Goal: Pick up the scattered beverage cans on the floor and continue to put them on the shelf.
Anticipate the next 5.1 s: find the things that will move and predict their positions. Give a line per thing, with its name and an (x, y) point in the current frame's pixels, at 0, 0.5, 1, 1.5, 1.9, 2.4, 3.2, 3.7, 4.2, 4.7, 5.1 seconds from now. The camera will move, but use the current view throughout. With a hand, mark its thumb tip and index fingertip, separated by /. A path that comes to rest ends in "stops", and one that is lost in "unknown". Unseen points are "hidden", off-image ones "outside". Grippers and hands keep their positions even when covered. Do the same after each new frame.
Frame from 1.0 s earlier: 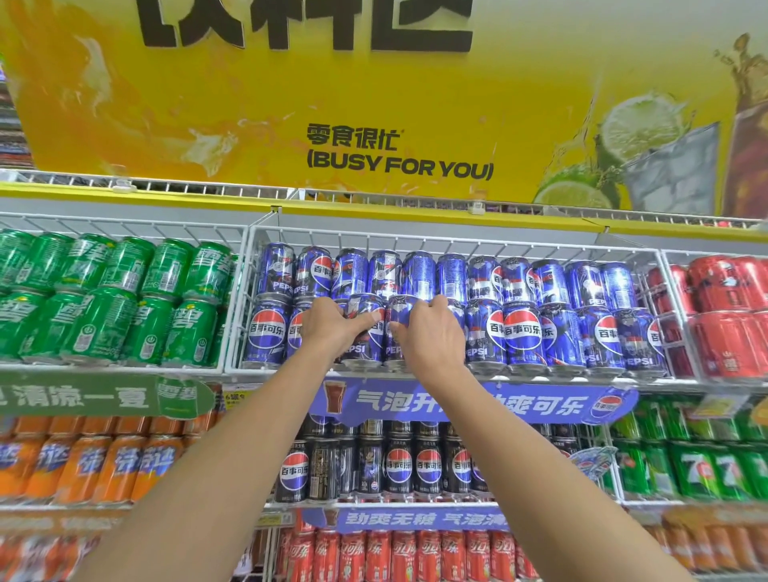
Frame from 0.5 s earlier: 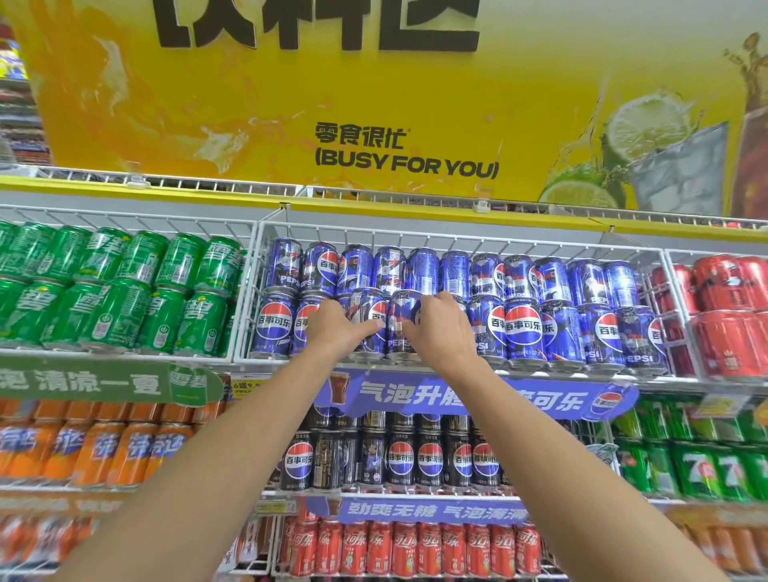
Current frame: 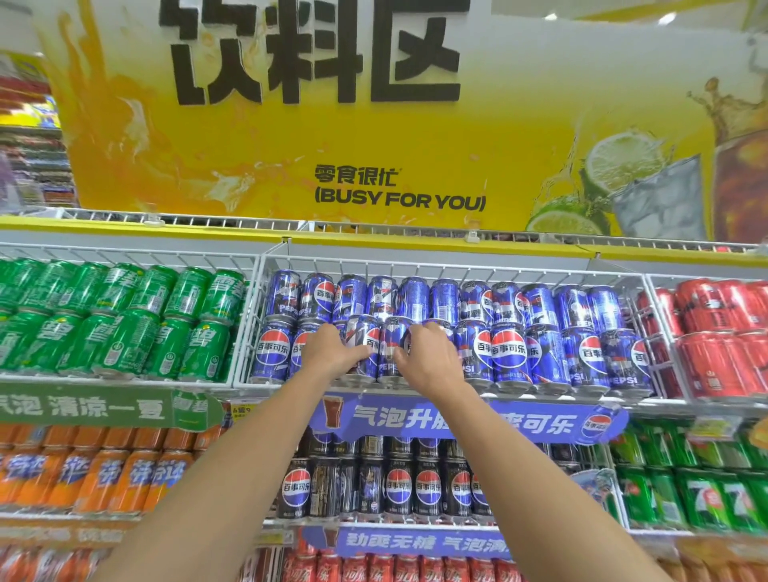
blue Pepsi can: hidden hidden hidden outside outside outside outside outside outside (236, 527) (242, 344)
blue Pepsi can: hidden hidden hidden outside outside outside outside outside outside (277, 549) (275, 356)
left hand: (372, 347)/(340, 349) (370, 435)/(356, 401) outside/(229, 555) outside outside outside outside outside outside (269, 472)/(269, 471) (261, 310)/(255, 319)
right hand: (401, 346)/(412, 351) (394, 402)/(413, 377) (267, 573)/(300, 493) outside outside outside outside outside outside (295, 487)/(339, 474) (279, 337)/(322, 350)

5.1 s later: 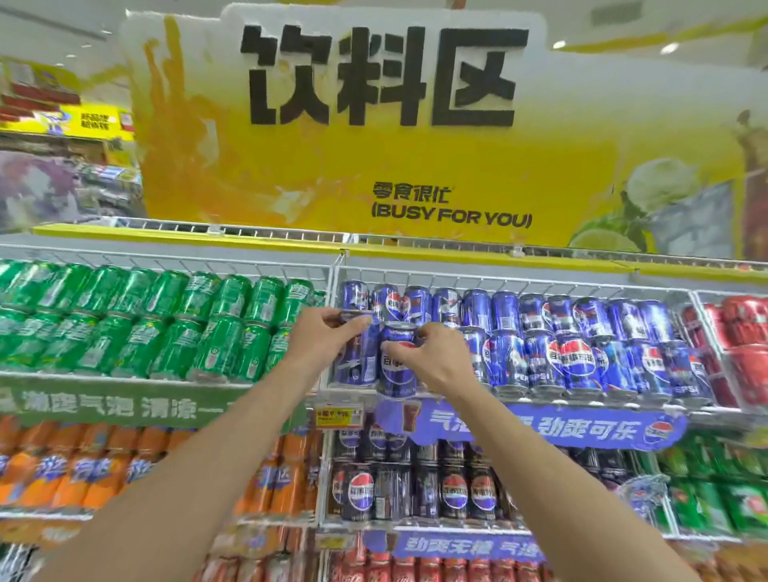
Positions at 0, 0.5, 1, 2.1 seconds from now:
blue Pepsi can: (398, 360) (394, 343) stops
left hand: (370, 318)/(359, 326) (376, 319)/(359, 340) (381, 322)/(353, 337) (380, 330)/(349, 342)

